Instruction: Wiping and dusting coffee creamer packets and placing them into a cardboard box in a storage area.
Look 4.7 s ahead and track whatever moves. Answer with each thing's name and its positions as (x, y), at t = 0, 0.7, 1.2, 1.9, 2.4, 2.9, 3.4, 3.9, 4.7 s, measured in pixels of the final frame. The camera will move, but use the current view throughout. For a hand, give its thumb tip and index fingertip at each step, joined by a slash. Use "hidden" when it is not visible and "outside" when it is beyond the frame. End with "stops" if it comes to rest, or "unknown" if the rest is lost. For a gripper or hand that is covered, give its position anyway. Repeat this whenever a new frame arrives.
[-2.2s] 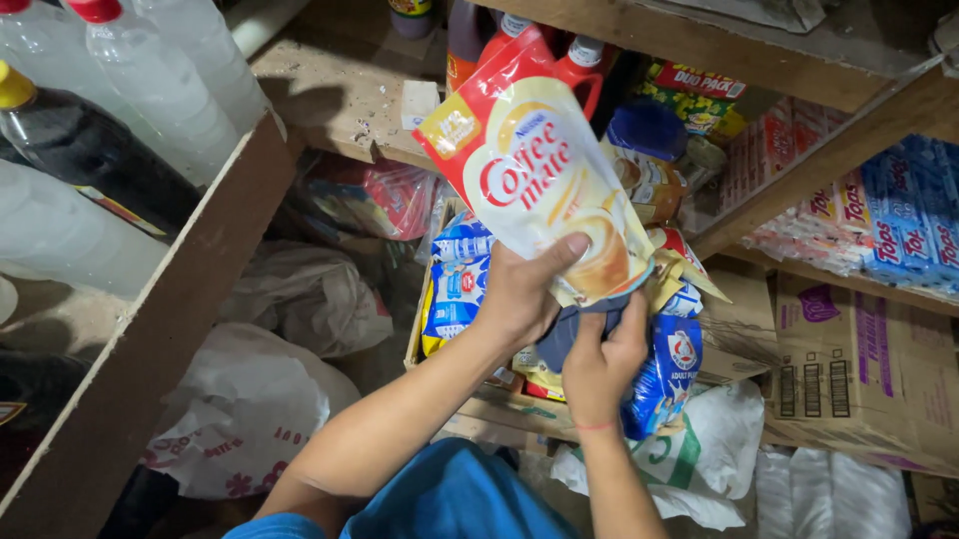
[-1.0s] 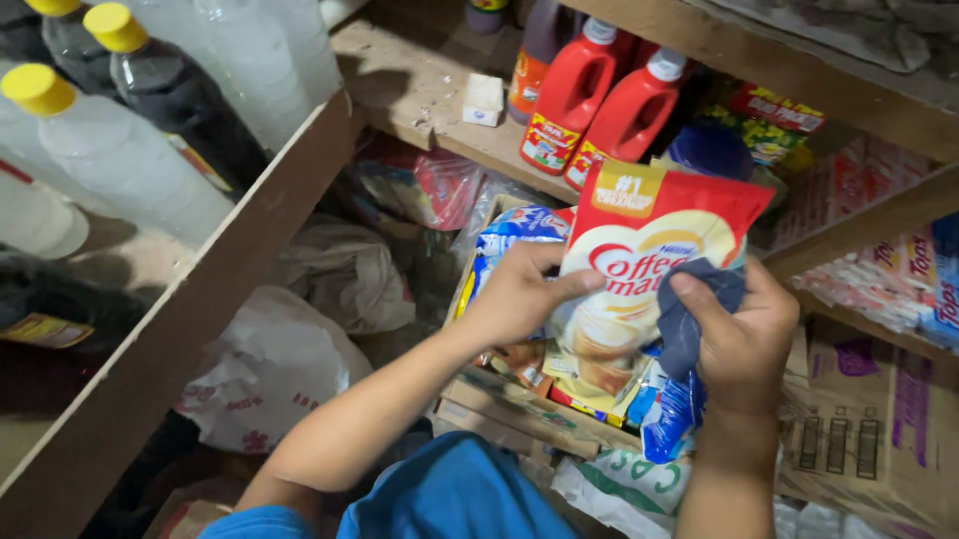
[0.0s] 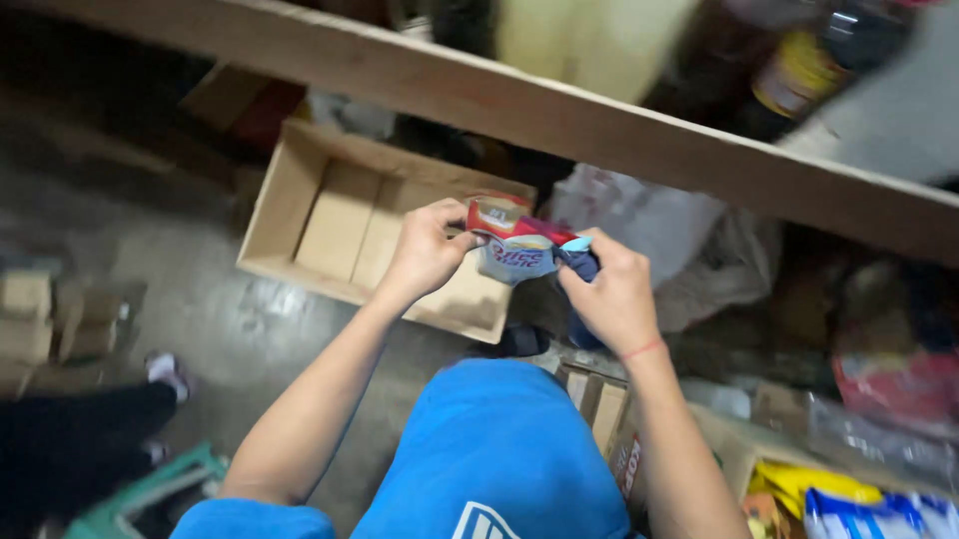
Coffee mate creamer pouch: (517, 243) (416, 193) (431, 189) (430, 186) (430, 186) hidden hidden hidden hidden
navy, orange and teal cleaning cloth: (578, 266) (516, 300) (519, 310) (513, 313) (538, 305) (704, 410) outside outside outside
left hand: (481, 240)/(486, 223) (399, 197)/(401, 187) (415, 195)/(408, 173) (421, 245)/(410, 233) (443, 266)/(433, 258) (748, 343)/(761, 309) outside outside outside
right hand: (563, 262)/(569, 247) (507, 307)/(533, 270) (504, 313)/(518, 278) (494, 308)/(516, 287) (526, 303)/(555, 280) (713, 405)/(731, 383) outside outside outside

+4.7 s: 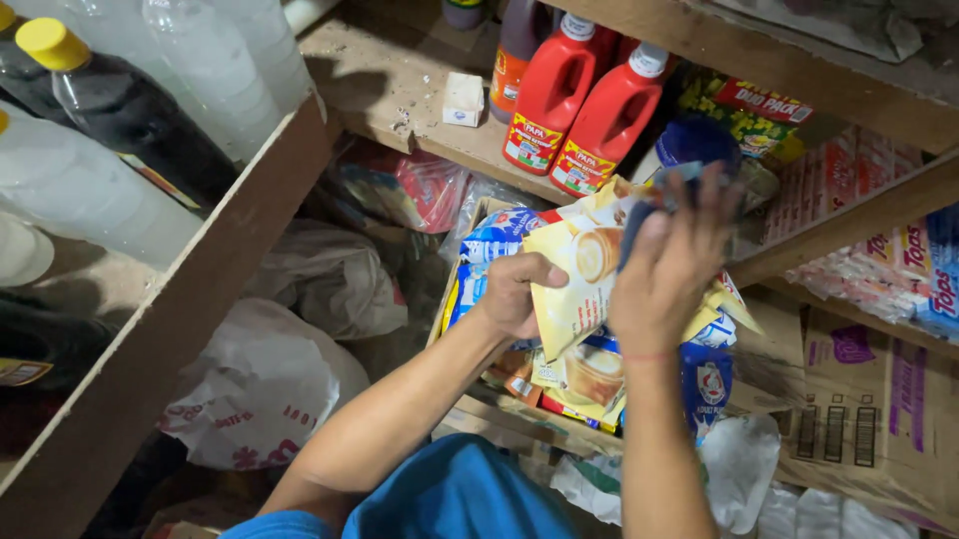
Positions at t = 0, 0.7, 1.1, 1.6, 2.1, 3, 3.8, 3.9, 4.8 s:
Coffee mate creamer pouch: (587, 269) (584, 277) (633, 238) (594, 235) (586, 268) (668, 200) (606, 222) (620, 231) (650, 243)
navy, orange and teal cleaning cloth: (659, 210) (647, 231) (580, 252) (582, 330) (600, 253) (738, 296) (631, 333) (651, 308) (642, 236)
left hand: (555, 274)/(607, 241) (569, 266)/(618, 235) (493, 195)/(587, 178) (518, 239)/(579, 176) (552, 232)/(614, 231) (547, 221)/(569, 218) (563, 244)/(598, 244) (566, 245)/(606, 247) (589, 269)/(618, 290)
right hand: (663, 212)/(670, 173) (622, 235)/(638, 201) (518, 280)/(526, 241) (580, 329)/(575, 300) (593, 266)/(615, 213) (716, 274)/(761, 241) (608, 338)/(624, 298) (622, 311)/(675, 271) (630, 256)/(666, 210)

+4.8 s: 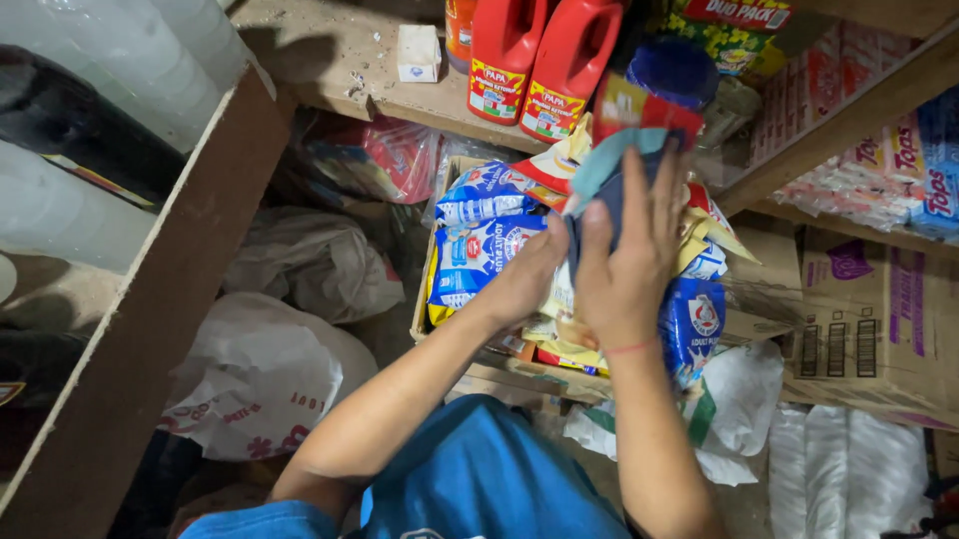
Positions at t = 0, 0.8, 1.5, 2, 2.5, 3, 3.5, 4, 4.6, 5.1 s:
Coffee mate creamer pouch: (622, 187) (622, 161) (617, 256) (626, 263) (629, 268) (575, 234) (574, 130) (595, 146) (565, 135) (586, 143)
navy, orange and teal cleaning cloth: (611, 180) (576, 225) (702, 176) (737, 157) (722, 172) (609, 143) (540, 244) (561, 221) (589, 284) (601, 283)
left hand: (561, 221)/(594, 241) (578, 240)/(593, 219) (572, 299)/(602, 276) (570, 301)/(599, 278) (577, 305)/(604, 283) (550, 207)/(585, 233) (497, 158)/(560, 171) (534, 215)/(553, 213) (485, 172)/(552, 177) (558, 236)/(558, 198)
right hand: (599, 202)/(635, 149) (562, 237)/(594, 170) (697, 128)/(722, 130) (762, 175)/(763, 145) (773, 109)/(735, 137) (570, 171)/(615, 104) (511, 293)/(513, 247) (542, 242)/(568, 179) (614, 221)/(592, 186) (625, 253)/(625, 240)

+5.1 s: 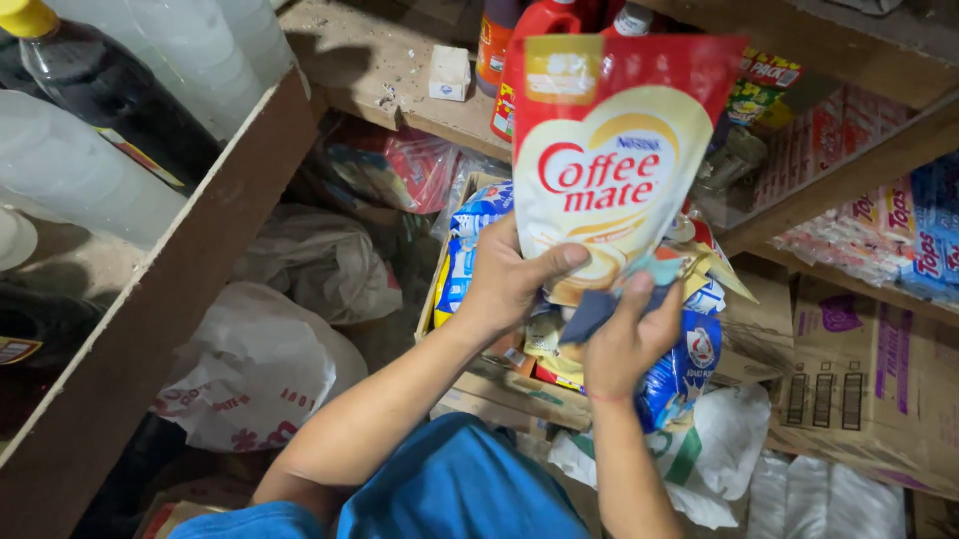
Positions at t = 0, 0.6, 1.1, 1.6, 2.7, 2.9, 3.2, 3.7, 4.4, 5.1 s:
Coffee mate creamer pouch: (611, 165) (603, 205) (559, 181) (555, 175) (592, 181) (604, 188) (598, 213) (610, 207) (557, 289) outside
navy, orange and teal cleaning cloth: (617, 299) (591, 313) (618, 318) (618, 316) (658, 303) (631, 319) (642, 313) (616, 252) (631, 318) (290, 483)
left hand: (579, 251)/(580, 215) (601, 286)/(586, 234) (604, 288)/(601, 247) (608, 289)/(606, 248) (602, 290)/(594, 246) (592, 296)/(592, 252) (566, 307)/(568, 258) (570, 289)/(572, 238) (511, 354)/(519, 304) (212, 528)/(203, 502)
right hand: (643, 272)/(643, 260) (633, 285)/(613, 255) (586, 311)/(645, 274) (588, 306)/(642, 270) (664, 299)/(693, 265) (654, 288)/(658, 273) (683, 275)/(677, 275) (583, 280)/(658, 223) (610, 281)/(605, 258) (245, 482)/(235, 468)

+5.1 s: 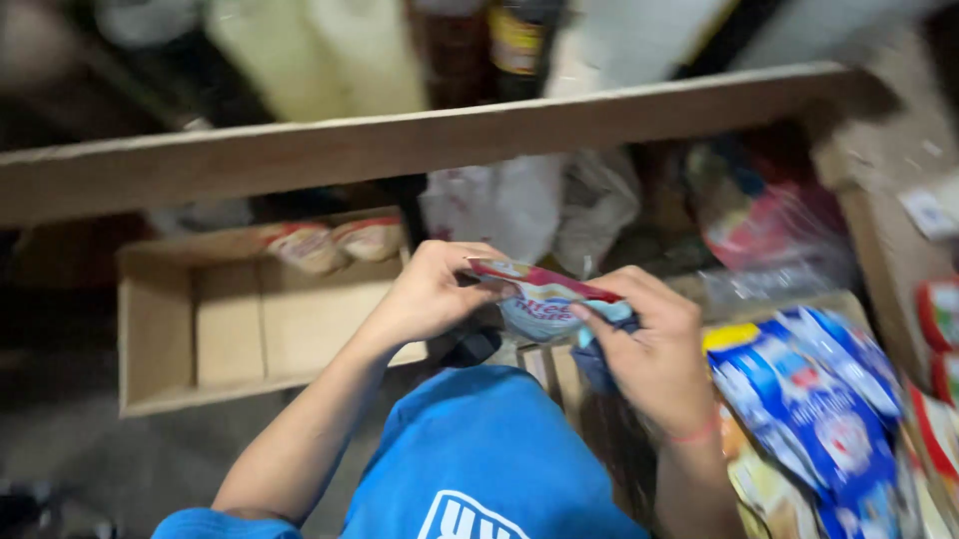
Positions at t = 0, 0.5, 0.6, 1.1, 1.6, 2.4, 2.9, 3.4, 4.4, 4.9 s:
Coffee mate creamer pouch: (547, 296) (315, 280) (325, 278) (353, 269) (359, 268) (342, 277) (342, 277) (342, 277) hidden hidden
navy, orange and teal cleaning cloth: (599, 341) (433, 337) (427, 349) (429, 348) (429, 348) (426, 360) (421, 367) (430, 354) (521, 323) outside
open plain cardboard box: (267, 311) (267, 311) (267, 311) (267, 311) (267, 311) (258, 315) (245, 321) (249, 320) (579, 292) (579, 292)
left hand: (505, 299)/(518, 280) (301, 298)/(313, 280) (319, 290)/(322, 279) (352, 279)/(344, 263) (346, 273)/(344, 268) (200, 383)/(126, 421) (184, 406)/(176, 402) (225, 393)/(237, 387) (419, 254)/(418, 229) (856, 406)/(874, 401)
right hand: (578, 306)/(584, 291) (406, 326)/(414, 296) (396, 338)/(411, 301) (403, 341)/(414, 305) (404, 337)/(414, 300) (404, 341)/(399, 315) (396, 349)/(399, 319) (394, 339)/(402, 315) (554, 286)/(519, 278) outside

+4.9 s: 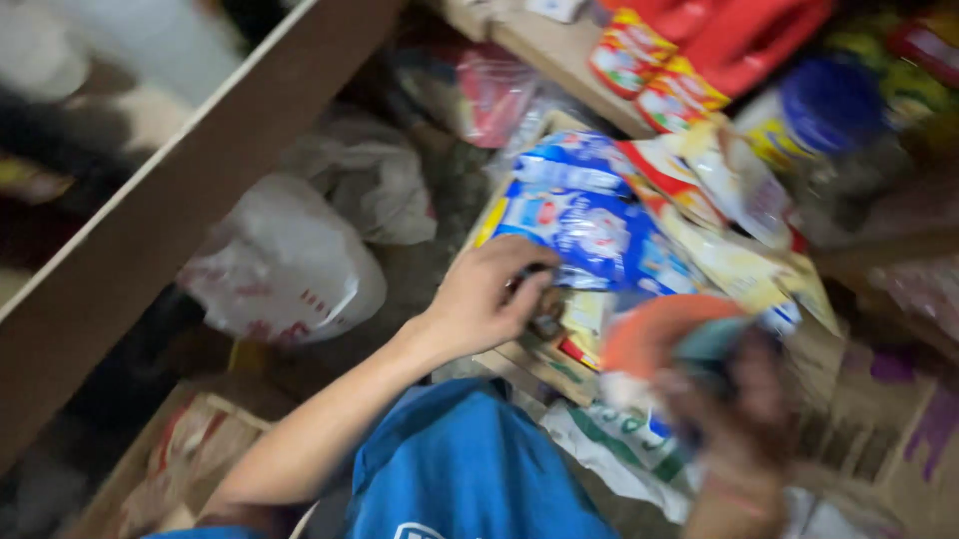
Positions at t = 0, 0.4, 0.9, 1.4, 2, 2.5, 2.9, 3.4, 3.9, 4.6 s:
Coffee mate creamer pouch: (742, 180) (810, 171) (791, 178) (757, 114) (709, 250) (612, 243) (643, 236) (674, 308) (685, 239) (660, 256)
navy, orange and teal cleaning cloth: (674, 356) (918, 327) (874, 327) (919, 339) (704, 346) (772, 278) (630, 248) (727, 219) (837, 169) (731, 190)
left hand: (544, 279)/(553, 264) (752, 145)/(745, 125) (750, 128)/(728, 121) (661, 102)/(644, 110) (582, 286)/(602, 248) (604, 281)/(612, 241) (595, 340)/(621, 262) (602, 375)/(670, 301) (601, 311)/(657, 196) (620, 319)/(662, 212)
right hand: (677, 385)/(703, 339) (891, 337)/(931, 325) (864, 330)/(896, 315) (898, 334)/(922, 315) (721, 277)/(718, 246) (791, 283)/(823, 249) (607, 263)/(622, 201) (724, 194)/(735, 222) (888, 146)/(852, 145) (675, 207)/(713, 150)

